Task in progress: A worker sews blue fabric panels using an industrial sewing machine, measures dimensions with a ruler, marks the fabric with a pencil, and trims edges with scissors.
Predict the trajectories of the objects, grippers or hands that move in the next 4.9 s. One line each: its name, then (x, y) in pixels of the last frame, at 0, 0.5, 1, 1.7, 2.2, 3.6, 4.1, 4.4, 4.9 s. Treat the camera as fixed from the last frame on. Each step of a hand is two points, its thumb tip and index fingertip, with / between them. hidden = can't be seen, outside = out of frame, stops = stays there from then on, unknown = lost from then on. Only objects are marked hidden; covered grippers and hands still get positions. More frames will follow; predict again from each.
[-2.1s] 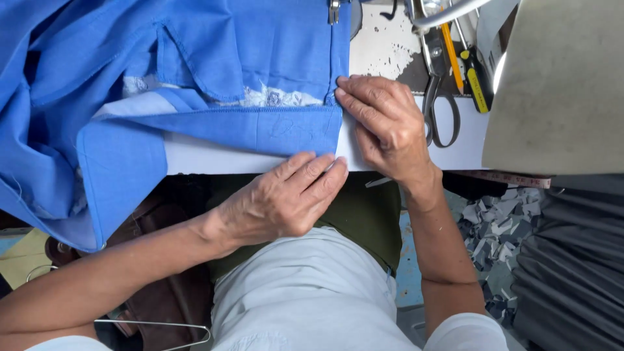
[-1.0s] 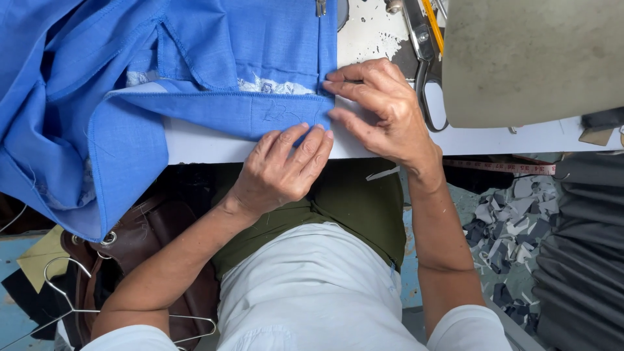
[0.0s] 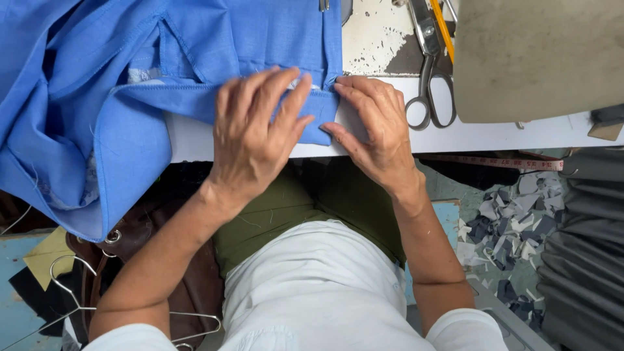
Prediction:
blue fabric garment: (164, 76) (164, 68) (166, 74) (168, 75) (150, 64) (136, 63) (163, 61) (178, 57) (227, 23)
left hand: (313, 110)/(308, 81) (322, 101)/(309, 88) (332, 134)/(319, 135) (331, 114)/(333, 113) (340, 172)/(335, 121) unknown
right hand: (322, 126)/(337, 87) (326, 127)/(336, 99) (348, 105)/(326, 99) (334, 105)/(332, 99) (344, 117)/(324, 94) (348, 116)/(321, 96) (355, 129)/(331, 102) (375, 126)/(359, 104) (456, 99)/(447, 85)

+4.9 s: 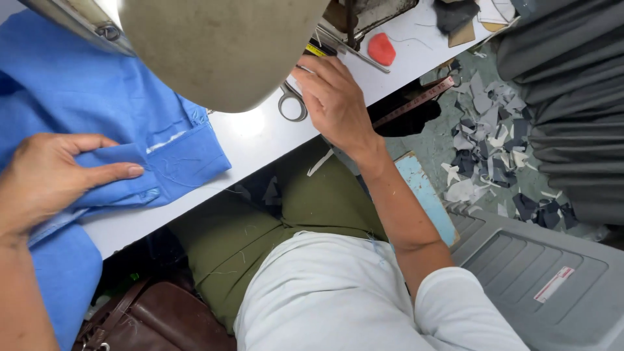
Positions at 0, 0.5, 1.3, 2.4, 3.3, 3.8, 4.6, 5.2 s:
blue fabric garment: (83, 122) (53, 122) (96, 107) (24, 247) (42, 251) (44, 252) (40, 255) (39, 256)
clear plastic ruler: hidden hidden (328, 69) (338, 50) (243, 135) stops
left hand: (142, 169)/(135, 158) (140, 155)/(130, 146) (141, 146)/(131, 137) (130, 149)/(138, 160) (125, 159)/(137, 163) (123, 163)/(136, 165) (116, 168)/(131, 173) (118, 170)/(132, 171)
right hand: (310, 79)/(294, 73) (337, 82)/(323, 67) (336, 93)/(326, 79) (324, 46)/(301, 34) (283, 133)/(267, 114) (280, 134)/(263, 116) stops

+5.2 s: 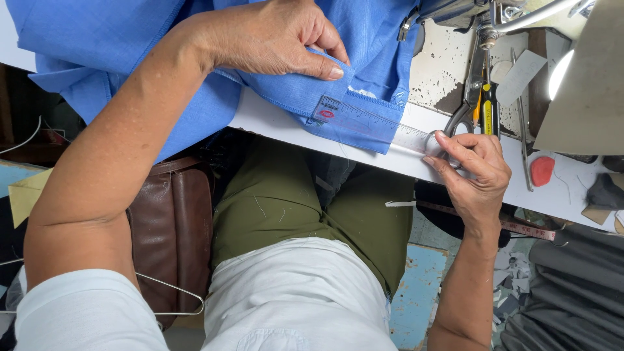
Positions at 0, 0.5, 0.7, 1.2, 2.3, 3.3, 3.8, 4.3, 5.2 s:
blue fabric garment: (219, 80) (219, 81) (218, 83) (218, 85) (217, 87) (217, 85) (236, 41) (253, 52) (253, 52)
clear plastic ruler: (400, 135) (401, 134) (400, 133) (399, 134) (399, 135) (398, 134) (403, 136) (296, 134) (272, 88)
left hand: (342, 78)/(339, 86) (339, 78)/(339, 85) (339, 78)/(338, 88) (339, 79)/(338, 90) (338, 81)/(340, 88) (339, 81)/(340, 90) (312, 21)/(330, 5) (332, 78)/(328, 58) (370, 123)/(378, 114)
right hand: (427, 155)/(442, 136) (427, 154)/(441, 136) (427, 154)/(442, 135) (425, 154)/(439, 135) (426, 154)/(439, 135) (425, 153)/(439, 134) (428, 169)/(448, 150) (331, 208)/(352, 173) (382, 168)/(383, 153)

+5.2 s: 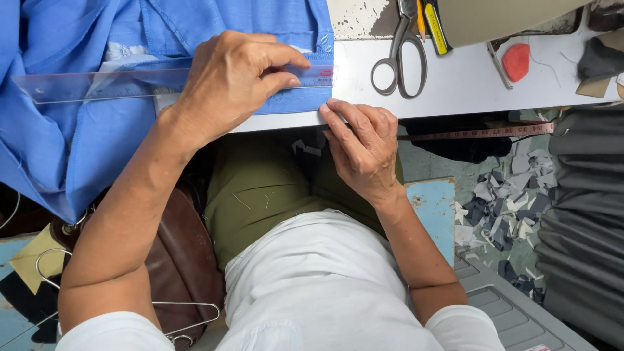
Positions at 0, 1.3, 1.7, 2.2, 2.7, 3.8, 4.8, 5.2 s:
clear plastic ruler: (175, 82) (171, 72) (169, 75) (171, 81) (174, 86) (173, 90) (282, 142) (402, 215)
yellow pencil: (420, 18) hidden outside (430, 110) (428, 132) (391, 119) (422, 207) (379, 267)
left hand: (301, 80)/(305, 66) (297, 74)/(305, 60) (295, 77)/(300, 59) (294, 77)/(299, 63) (294, 71)/(302, 61) (294, 76)/(300, 62) (265, 135)/(272, 124) (391, 231)/(396, 207)
right hand: (330, 123)/(323, 108) (439, 47)/(442, 29) (439, 18)/(435, 14) (396, 142)/(401, 129) (364, 122)/(372, 117) (330, 91)/(337, 89) (378, 177)/(355, 158) (357, 198)/(347, 181)

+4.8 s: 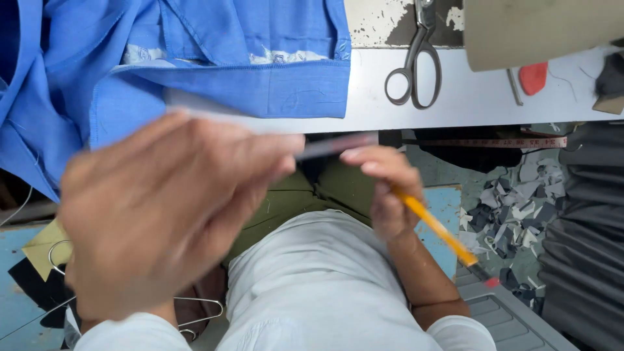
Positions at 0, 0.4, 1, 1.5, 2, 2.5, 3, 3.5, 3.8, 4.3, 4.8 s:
clear plastic ruler: (297, 152) (414, 230) (441, 138) (462, 68) stops
yellow pencil: (434, 224) (386, 277) (494, 74) outside stops
left hand: (291, 159)/(297, 146) (404, 250)/(411, 227) (320, 122)/(331, 125) (319, 90)/(319, 108) (330, 111)/(332, 49) (329, 111)/(328, 53) (329, 112)/(330, 53) (329, 112)/(330, 52) (328, 113)/(329, 50) (329, 110)/(329, 51) (327, 107)/(327, 51)
right hand: (391, 192)/(369, 171) (367, 208)/(357, 191) (484, 66)/(501, 82) (364, 58)/(356, 36) (343, 62)/(333, 43) (353, 16)/outside (353, 13)/(327, 6) (352, 13)/(326, 1) (355, 12)/(334, 2) (354, 17)/outside (358, 11)/outside

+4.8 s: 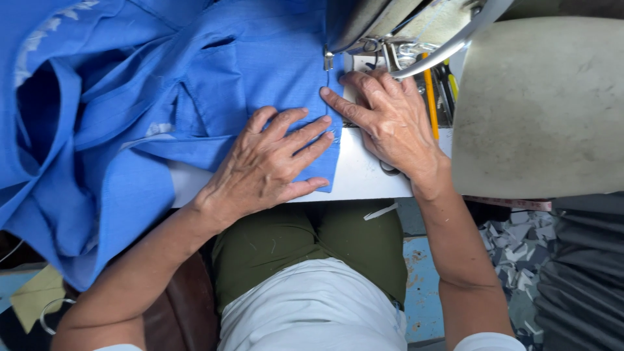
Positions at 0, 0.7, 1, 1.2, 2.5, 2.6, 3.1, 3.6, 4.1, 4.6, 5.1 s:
blue fabric garment: (175, 131) (173, 111) (168, 98) (172, 99) (177, 107) (179, 107) (183, 106) (181, 105) (181, 102) (171, 100) (172, 97)
left hand: (326, 179)/(328, 134) (329, 161)/(329, 111) (329, 147)/(329, 95) (330, 145)/(328, 92) (328, 173)/(316, 145) (327, 138)/(321, 147) (336, 145)/(330, 142) (329, 152)/(327, 152) (324, 152)/(323, 155) (316, 121)/(321, 126) (307, 124)/(322, 121)
right hand: (356, 99)/(323, 88) (349, 93)/(324, 73) (365, 98)/(334, 76) (334, 118)/(335, 94) (332, 121)/(336, 99) (333, 120)/(337, 98) (332, 119)/(337, 98) (345, 110)/(336, 100) (336, 113)/(339, 95) (334, 118)/(330, 99) (333, 116)/(329, 99)

